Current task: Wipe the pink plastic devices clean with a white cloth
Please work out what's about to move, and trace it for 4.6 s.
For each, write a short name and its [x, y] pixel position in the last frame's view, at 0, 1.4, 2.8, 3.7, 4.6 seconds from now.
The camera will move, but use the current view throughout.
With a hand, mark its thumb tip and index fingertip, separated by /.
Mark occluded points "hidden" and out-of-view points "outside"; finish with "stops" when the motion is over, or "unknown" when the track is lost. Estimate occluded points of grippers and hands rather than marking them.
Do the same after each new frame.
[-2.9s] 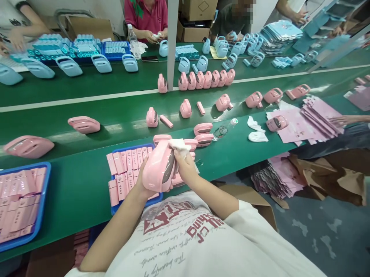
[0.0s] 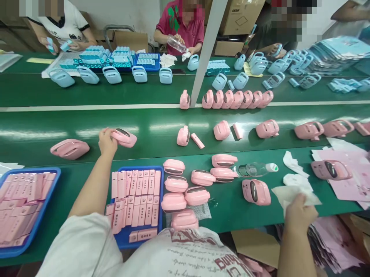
white wiping cloth: [294, 197] [238, 225] [203, 209] [255, 203] [235, 201]
pink speaker with handle: [123, 138] [229, 275] hidden [238, 206] hidden
left hand: [117, 134]/[118, 133] [228, 232]/[222, 215] unknown
right hand: [293, 191]/[285, 193] [242, 266]/[206, 200] [203, 225]/[188, 214] [244, 205]/[247, 205] [239, 194]/[232, 187]

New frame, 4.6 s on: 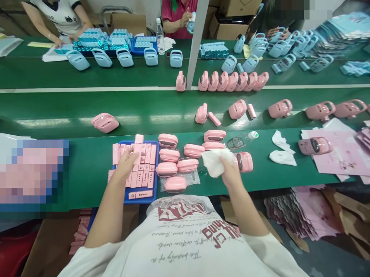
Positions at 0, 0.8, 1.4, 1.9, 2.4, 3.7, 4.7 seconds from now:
white wiping cloth: [216, 162] [195, 154] [225, 161] [247, 178] [173, 120] [166, 162] [213, 149]
pink speaker with handle: hidden [241, 170] [234, 159] [231, 170] [167, 113] [176, 108] [176, 108]
pink speaker with handle: [105, 122] [105, 122] [105, 122] [105, 122] [105, 122] [155, 162] [187, 157]
pink stick microphone: [138, 146] [180, 163] [178, 161] [155, 134] [142, 113] [164, 115] [164, 115]
left hand: [140, 153]/[139, 150] [182, 162]/[192, 175] [182, 154]/[191, 158] [159, 135]/[159, 131] [140, 111]/[139, 109] [161, 144]/[155, 144] [187, 166]/[176, 146]
right hand: [219, 154]/[216, 152] [194, 165]/[178, 162] [219, 157]/[220, 159] [236, 169]/[240, 173] [166, 115]/[167, 115] [173, 182]/[152, 170] [209, 150]/[195, 141]

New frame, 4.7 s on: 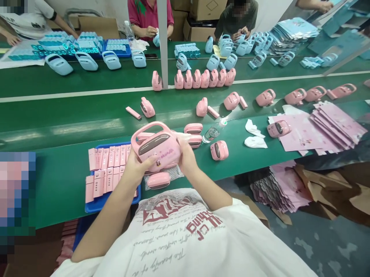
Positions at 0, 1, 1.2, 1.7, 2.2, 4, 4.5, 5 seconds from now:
white wiping cloth: [183, 138] [161, 157] [180, 136] [175, 143] [129, 112] [151, 136] [215, 145] [227, 151]
pink speaker with handle: [156, 148] [158, 140] [162, 148] [165, 162] [119, 124] [120, 110] stops
pink stick microphone: [93, 159] [93, 159] [93, 159] [93, 159] [92, 160] [138, 152] [120, 140] [104, 116]
left hand: [159, 157]/[149, 141] [142, 136]/[163, 139] [148, 139]/[162, 139] [167, 172]/[160, 151] [100, 162]/[93, 163] [134, 144]/[146, 149] [123, 138]/[124, 140] [109, 114]/[106, 114]
right hand: [176, 139]/[167, 134] [148, 175]/[145, 161] [173, 150]/[164, 134] [172, 152]/[173, 151] [123, 122]/[125, 120] [148, 139]/[136, 135] [213, 142]/[214, 143] [222, 152]/[225, 153]

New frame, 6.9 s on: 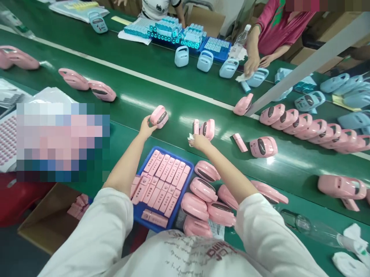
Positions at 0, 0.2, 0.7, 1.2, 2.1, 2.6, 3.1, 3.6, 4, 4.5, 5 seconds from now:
white wiping cloth: [191, 141] [202, 147] [233, 168] [213, 206] outside [270, 236] [201, 232] [251, 206] [248, 198] [235, 217] [273, 276]
pink stick microphone: [134, 187] [134, 187] [124, 190] outside outside outside [237, 229] [170, 127] [187, 127] stops
pink stick microphone: hidden hidden hidden hidden hidden hidden hidden [153, 161] [153, 161] [157, 191] [227, 230]
right hand: [190, 142]/[192, 141] [199, 148]/[201, 151] [230, 163]/[230, 172] [216, 227]/[201, 203] outside [277, 258]/[255, 221] [216, 236]/[198, 221] [261, 194]/[251, 189] [256, 191]/[246, 185] [252, 218]/[227, 202] outside/[266, 237]

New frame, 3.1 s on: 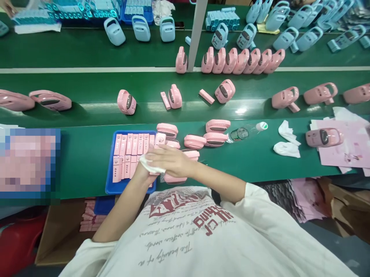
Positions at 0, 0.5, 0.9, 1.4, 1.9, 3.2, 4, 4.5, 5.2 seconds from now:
white wiping cloth: [150, 165] [199, 139] [196, 135] [178, 147] [196, 163] [187, 175] [238, 167] [226, 159] [215, 138]
pink stick microphone: [159, 145] [114, 111] [148, 101] stops
pink stick microphone: hidden [118, 146] [118, 146] [120, 161] [169, 155] [181, 157] [233, 155] stops
pink stick microphone: hidden hidden hidden hidden [120, 173] [120, 173] [114, 169] [128, 178] [200, 189]
left hand: [157, 147]/[159, 153] [119, 107]/[119, 108] [116, 144]/[111, 144] [132, 162]/[124, 161] [188, 165]/[176, 153] [182, 150]/[187, 154] [120, 173]/[118, 169] [129, 181]/[133, 171] [168, 166]/[188, 177]
right hand: [159, 161]/[149, 161] [203, 127]/[196, 128] [199, 127]/[193, 126] [184, 139]/[174, 142] [215, 151]/[192, 145] [179, 183]/[180, 170] [236, 160]/[236, 162] [220, 156]/[223, 149] [219, 140]/[209, 129]

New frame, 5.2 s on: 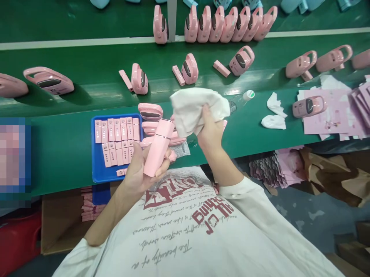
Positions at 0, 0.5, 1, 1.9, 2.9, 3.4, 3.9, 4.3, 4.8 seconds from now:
white wiping cloth: [197, 109] [199, 124] [189, 127] [238, 139] [151, 163] [192, 131] [177, 146] [164, 159] [180, 142]
pink stick microphone: [158, 147] [160, 142] [159, 149] [224, 151] [226, 132] stops
pink stick microphone: [122, 172] [122, 172] [122, 172] [133, 171] [143, 165] [159, 158] [163, 153] [162, 136] [175, 146]
left hand: [139, 139]/[168, 152] [150, 130]/[170, 137] [148, 131]/[171, 142] [126, 175]/[127, 169] unknown
right hand: [200, 110]/[191, 101] [193, 125]/[187, 117] [182, 131]/[168, 123] [225, 141]/[232, 139] [155, 169]/[140, 165] [196, 126]/[187, 120] unknown

